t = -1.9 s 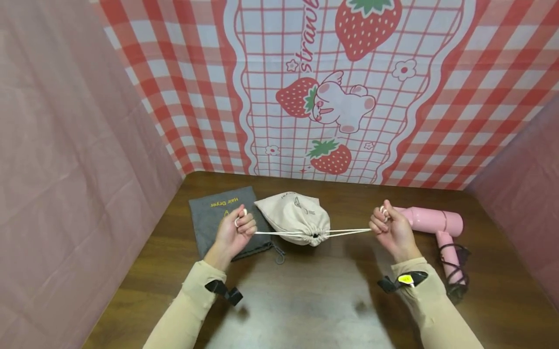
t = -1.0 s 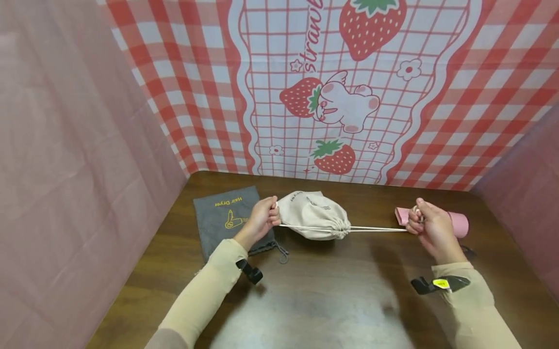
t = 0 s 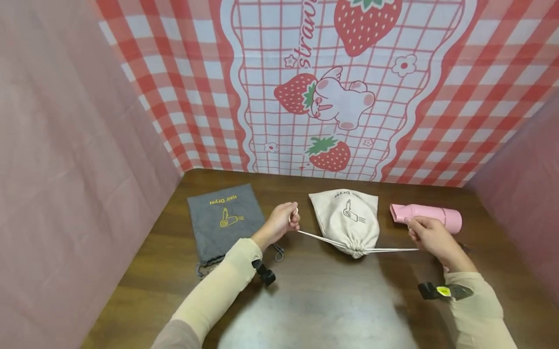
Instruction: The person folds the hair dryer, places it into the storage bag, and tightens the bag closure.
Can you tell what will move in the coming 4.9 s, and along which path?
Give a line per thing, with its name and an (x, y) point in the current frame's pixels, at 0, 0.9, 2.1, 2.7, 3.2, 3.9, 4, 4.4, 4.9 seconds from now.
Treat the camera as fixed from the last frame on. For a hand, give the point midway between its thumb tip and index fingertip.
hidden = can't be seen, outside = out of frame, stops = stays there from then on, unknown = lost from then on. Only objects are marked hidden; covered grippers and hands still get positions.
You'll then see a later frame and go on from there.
pink folding hair dryer: (438, 218) (438, 218) (438, 218) (438, 218) (438, 218) (438, 218) (437, 219) (430, 219) (418, 215)
left hand: (302, 208) (316, 226) (326, 219) (336, 213) (352, 213) (362, 217) (362, 217) (363, 215) (365, 209)

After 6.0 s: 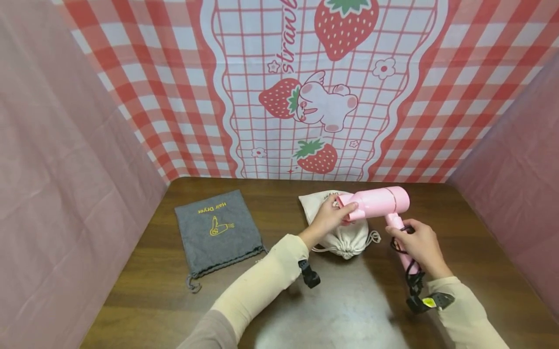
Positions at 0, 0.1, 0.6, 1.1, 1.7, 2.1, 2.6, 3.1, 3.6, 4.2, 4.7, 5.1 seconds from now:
pink folding hair dryer: (384, 204) (382, 204) (377, 206) (369, 204) (354, 200) (346, 202) (337, 205) (328, 210) (321, 215) (305, 226) (298, 232) (297, 235)
left hand: (358, 202) (359, 204) (357, 203) (350, 203) (333, 202) (324, 207) (315, 214) (310, 218) (303, 224) (299, 226) (301, 222) (304, 225)
right hand: (396, 225) (395, 226) (389, 228) (388, 228) (374, 233) (370, 233) (365, 236) (358, 240) (351, 245) (339, 251) (333, 255) (331, 256)

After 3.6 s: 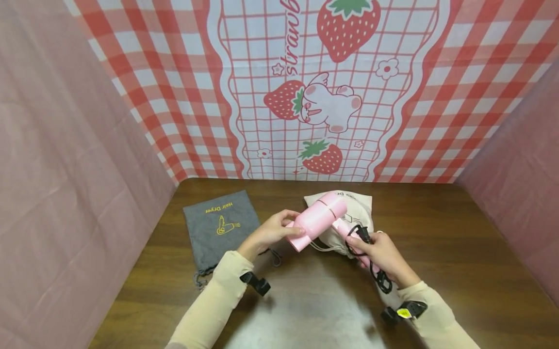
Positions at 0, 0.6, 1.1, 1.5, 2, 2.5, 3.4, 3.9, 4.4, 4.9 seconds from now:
pink folding hair dryer: (325, 214) (309, 225) (302, 231) (301, 233) (297, 232) (294, 225) (295, 230) (296, 231) (300, 234) (297, 236)
left hand: (307, 224) (304, 226) (306, 221) (308, 224) (303, 219) (299, 213) (298, 212) (297, 212) (297, 216) (294, 217)
right hand: (356, 245) (344, 250) (338, 254) (336, 255) (333, 253) (327, 249) (321, 242) (321, 242) (316, 238) (313, 238)

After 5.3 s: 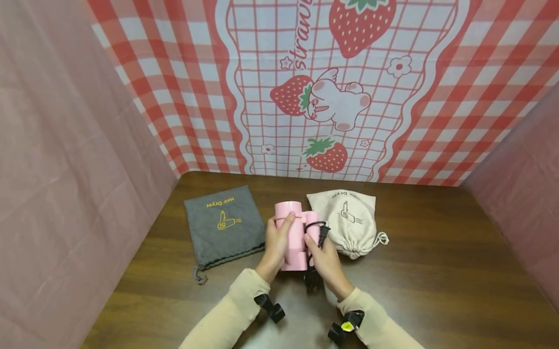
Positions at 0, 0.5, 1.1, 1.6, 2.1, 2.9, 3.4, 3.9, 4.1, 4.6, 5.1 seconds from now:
pink folding hair dryer: (296, 231) (292, 227) (294, 228) (297, 229) (295, 233) (292, 240) (291, 241) (290, 244) (288, 245) (283, 249) (283, 255)
gray drawstring bag: (224, 224) (224, 224) (224, 224) (224, 224) (224, 224) (226, 221) (227, 221) (226, 216) (228, 212) (231, 211) (237, 218)
left hand: (293, 213) (285, 209) (285, 213) (281, 219) (268, 226) (244, 248) (242, 245) (246, 230) (247, 224) (260, 214) (277, 221)
right hand: (312, 233) (310, 230) (313, 227) (317, 229) (316, 232) (311, 239) (311, 239) (309, 241) (309, 244) (304, 247) (300, 250)

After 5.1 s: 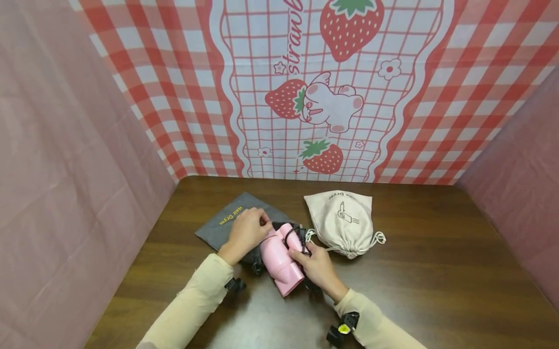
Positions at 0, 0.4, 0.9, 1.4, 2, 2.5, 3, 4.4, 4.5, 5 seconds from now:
pink folding hair dryer: (281, 256) (279, 257) (277, 261) (274, 265) (276, 261) (275, 261) (276, 259) hidden hidden hidden
gray drawstring bag: (234, 220) (234, 220) (243, 219) (257, 213) (260, 219) (260, 219) (253, 224) (261, 219) stops
left hand: (275, 223) (280, 221) (285, 224) (293, 226) (268, 239) (262, 244) (268, 251) (290, 236) stops
right hand: (298, 251) (297, 253) (292, 252) (287, 252) (290, 252) (294, 257) (292, 246) (276, 241) (278, 245) (287, 255)

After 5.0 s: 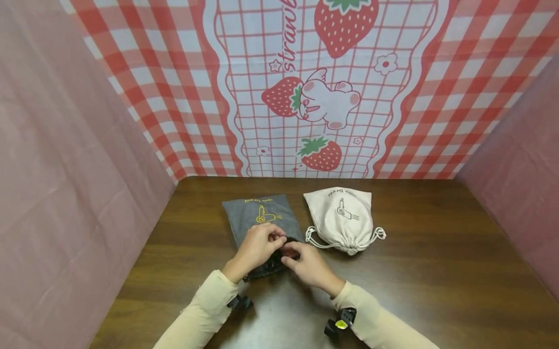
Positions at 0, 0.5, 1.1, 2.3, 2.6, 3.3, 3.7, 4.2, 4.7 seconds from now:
left hand: (291, 237) (290, 240) (287, 240) (257, 245) (251, 250) (253, 249) (254, 248) (250, 243) (243, 254)
right hand: (287, 253) (297, 241) (293, 238) (305, 235) (310, 236) (305, 229) (305, 228) (307, 225) (311, 237)

